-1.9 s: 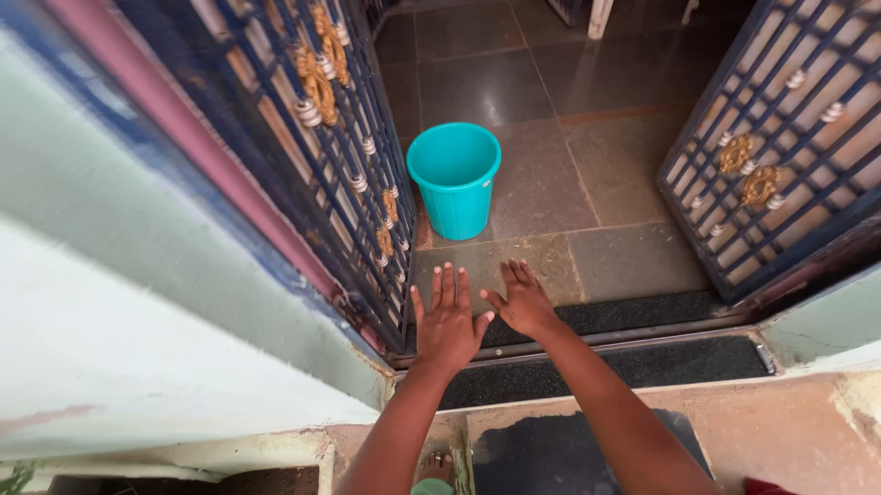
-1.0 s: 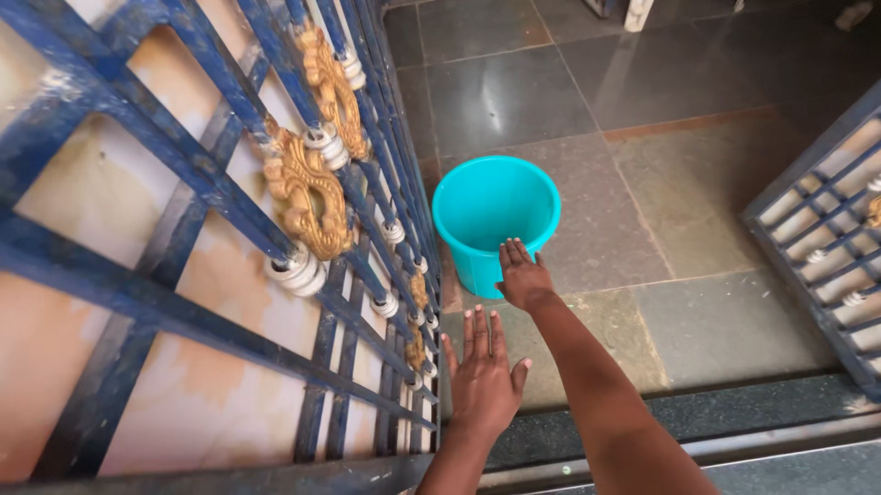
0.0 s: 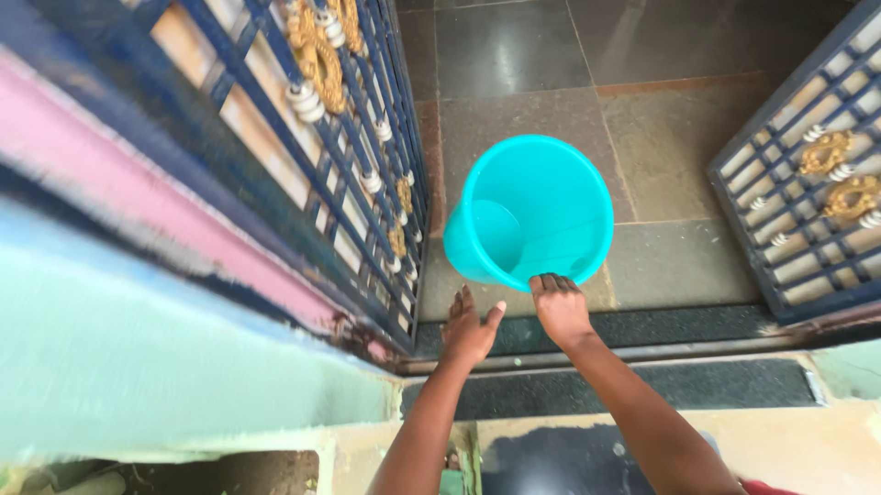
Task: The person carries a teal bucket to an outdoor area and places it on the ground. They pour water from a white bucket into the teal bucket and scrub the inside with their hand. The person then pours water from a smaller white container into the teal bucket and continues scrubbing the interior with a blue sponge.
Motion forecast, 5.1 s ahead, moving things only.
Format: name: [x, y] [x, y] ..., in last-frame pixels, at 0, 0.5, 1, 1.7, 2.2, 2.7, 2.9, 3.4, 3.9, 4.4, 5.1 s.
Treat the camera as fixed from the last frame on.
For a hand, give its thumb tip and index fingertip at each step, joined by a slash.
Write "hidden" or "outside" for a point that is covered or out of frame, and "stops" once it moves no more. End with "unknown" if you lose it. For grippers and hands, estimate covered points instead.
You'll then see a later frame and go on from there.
teal plastic bucket: [530, 216] [541, 142] [613, 124] [610, 121] [564, 121] [555, 125] [556, 129] [529, 108] [514, 120] [440, 125] [419, 135]
left hand: [504, 305]/[462, 284] [524, 184]/[515, 182] [566, 125]/[560, 126] [550, 103]/[544, 101] [501, 84]/[498, 79] [496, 94]/[488, 67] [503, 95]/[495, 67] [490, 91]/[476, 64] [477, 104]/[459, 83] [396, 111]/[372, 89] [362, 115]/[346, 98]
right hand: [541, 294]/[540, 289] [562, 208]/[568, 188] [713, 91]/[738, 88] [679, 102]/[682, 103] [631, 89]/[634, 93] [627, 97]/[627, 101] [631, 99]/[628, 99] [614, 70]/[611, 69] [598, 76]/[591, 74] [522, 71]/[519, 60] [494, 73]/[488, 72]

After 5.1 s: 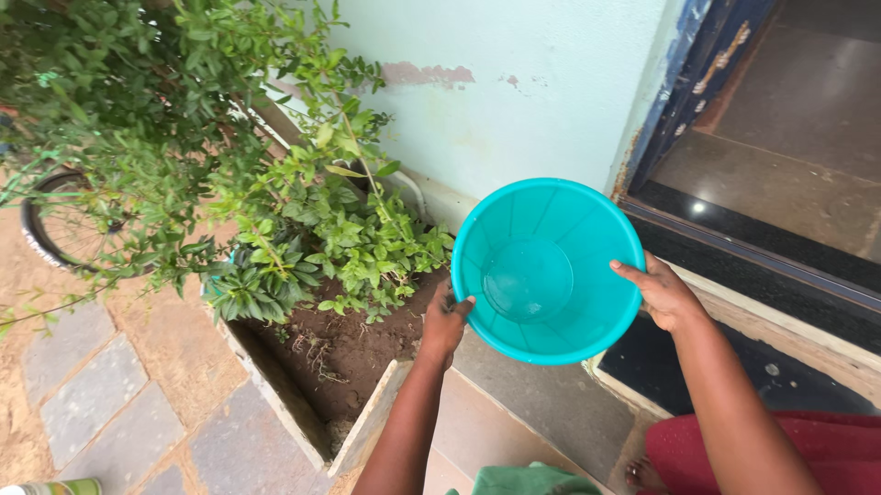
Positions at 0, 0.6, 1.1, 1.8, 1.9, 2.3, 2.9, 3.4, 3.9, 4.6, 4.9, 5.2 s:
teal plastic bucket: [546, 272] [645, 288] [738, 320] [713, 364] [701, 379] [657, 431] outside outside outside outside outside outside
left hand: [472, 298]/[463, 276] [568, 324]/[548, 308] [671, 384]/[640, 363] [658, 458]/[619, 435] [649, 476]/[607, 458] outside outside outside outside outside outside outside
right hand: [613, 264]/[612, 251] [720, 274]/[714, 258] [815, 289]/[791, 269] [788, 329]/[753, 308] [765, 339]/[735, 325] [708, 370]/[681, 349] [543, 476]/[530, 436] outside/[434, 485] outside/[361, 494] outside outside outside

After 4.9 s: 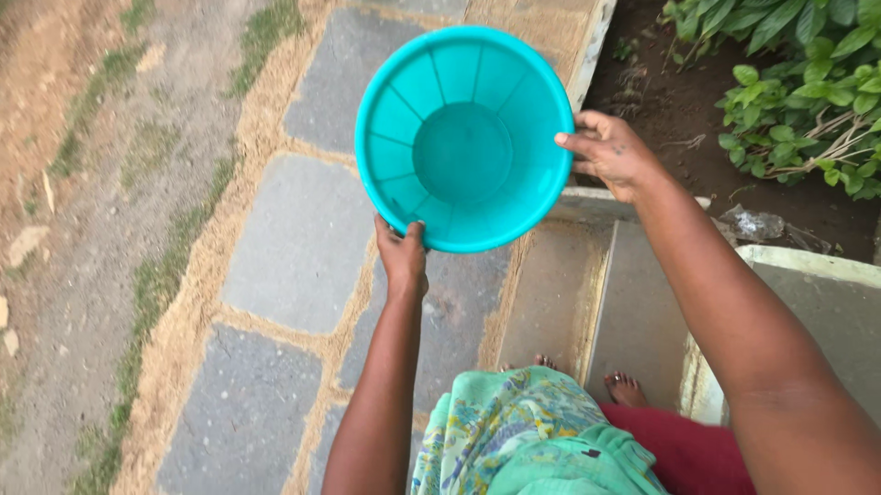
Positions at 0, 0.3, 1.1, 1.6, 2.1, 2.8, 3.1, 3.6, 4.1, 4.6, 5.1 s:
teal plastic bucket: [464, 142] [449, 129] [402, 42] [391, 5] outside outside outside outside outside outside outside
left hand: [420, 222]/[401, 206] [411, 213]/[393, 201] [374, 125]/[354, 113] [362, 78]/[347, 72] [333, 45]/[297, 29] [337, 5]/outside outside outside outside outside outside
right hand: [558, 137]/[556, 127] [539, 119]/[537, 109] [469, 39]/[474, 18] [458, 6]/outside outside outside outside outside outside outside outside

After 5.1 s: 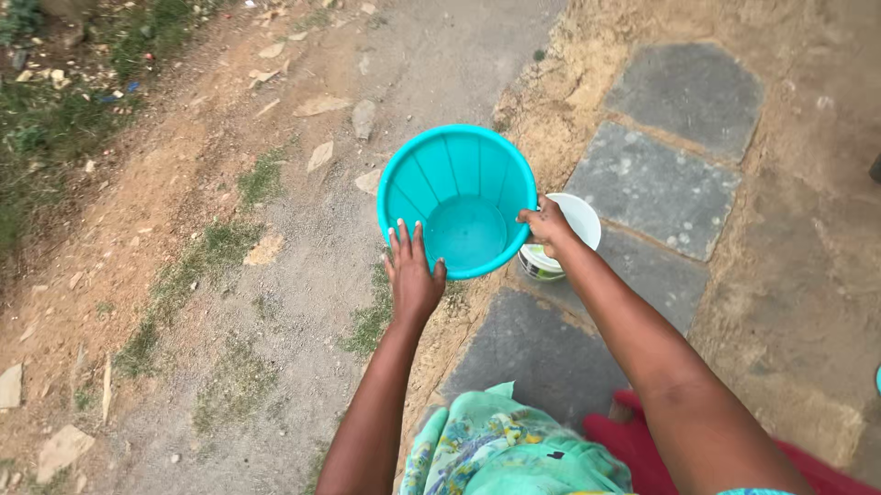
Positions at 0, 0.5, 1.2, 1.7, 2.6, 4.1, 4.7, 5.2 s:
teal plastic bucket: [458, 203] [466, 188] [459, 201] [460, 218] [453, 255] [433, 257] stops
small white container with green label: [545, 237] [545, 237] [545, 237] [545, 237] [545, 237] [550, 254] [540, 228] [446, 265]
left hand: [439, 261]/[413, 223] [439, 259]/[416, 224] [445, 252]/[428, 217] [440, 245]/[422, 218] [411, 245]/[406, 238] [435, 264]/[417, 244] [463, 262]/[451, 248] [424, 234]/[426, 233]
right hand: [518, 218]/[523, 201] [519, 206]/[525, 194] [498, 219]/[510, 208] [496, 233]/[505, 226] [472, 215]/[466, 207] [550, 247]/[563, 230] [558, 230]/[571, 214] [464, 252]/[463, 238]

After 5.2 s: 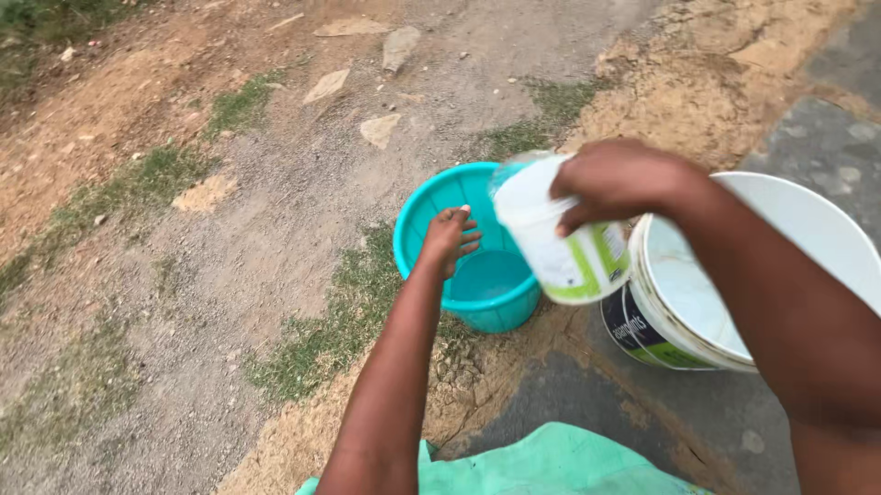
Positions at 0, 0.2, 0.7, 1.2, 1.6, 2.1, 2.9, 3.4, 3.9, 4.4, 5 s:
teal plastic bucket: [474, 249] [474, 249] [474, 249] [474, 249] [474, 249] [483, 248] [495, 241] [496, 242] [506, 242] [508, 243] [513, 275]
small white container with green label: [562, 231] [537, 269] [534, 255] [529, 269] [548, 251] [747, 263] [648, 261] stops
left hand: [467, 209]/[468, 212] [458, 214]/[462, 208] [465, 222]/[469, 219] [459, 226]/[460, 239] [455, 225]/[442, 223] [425, 264]/[405, 258] [431, 252]/[410, 233] [432, 253]/[417, 233] [438, 258]/[418, 236] [439, 256]/[426, 233] [447, 253]/[441, 231]
right hand: [569, 233]/[567, 207] [550, 271]/[546, 245] [535, 259]/[524, 226] [520, 266]/[519, 236] [573, 246]/[585, 209] [744, 244]/[759, 242] [573, 228]/[586, 224] [553, 247]/[558, 241] [556, 257]/[563, 251] [546, 269]/[556, 262] [539, 282]/[545, 274]

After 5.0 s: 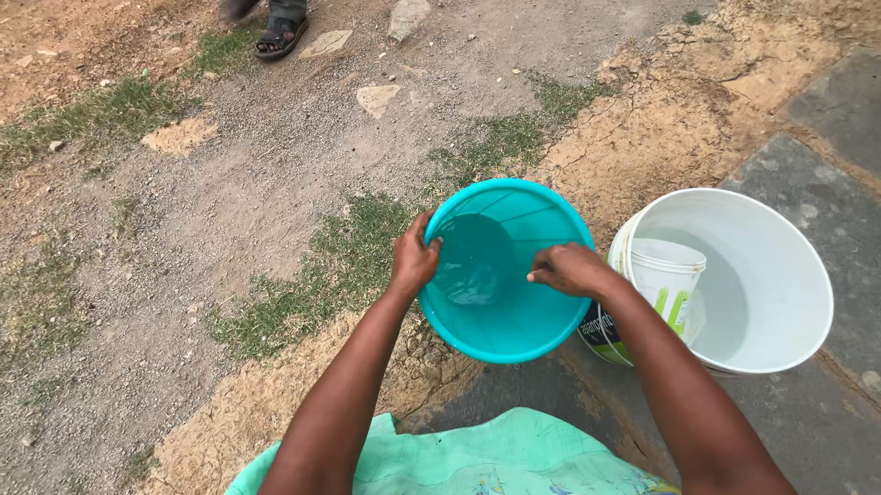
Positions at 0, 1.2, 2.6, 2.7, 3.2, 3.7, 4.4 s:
teal plastic bucket: [504, 269] [500, 263] [515, 289] [516, 292] [520, 290] [530, 276] [536, 259]
left hand: [439, 239]/[436, 215] [448, 214]/[439, 198] [468, 250]/[477, 210] [465, 253]/[476, 214] [457, 259]/[470, 213] [464, 261]/[484, 208] [449, 255]/[459, 198]
right hand: [531, 280]/[536, 272] [453, 315]/[464, 323] [445, 307]/[445, 305] [459, 321]/[464, 324] [513, 248]/[513, 245] [464, 213]/[459, 210] [464, 215]/[460, 211]

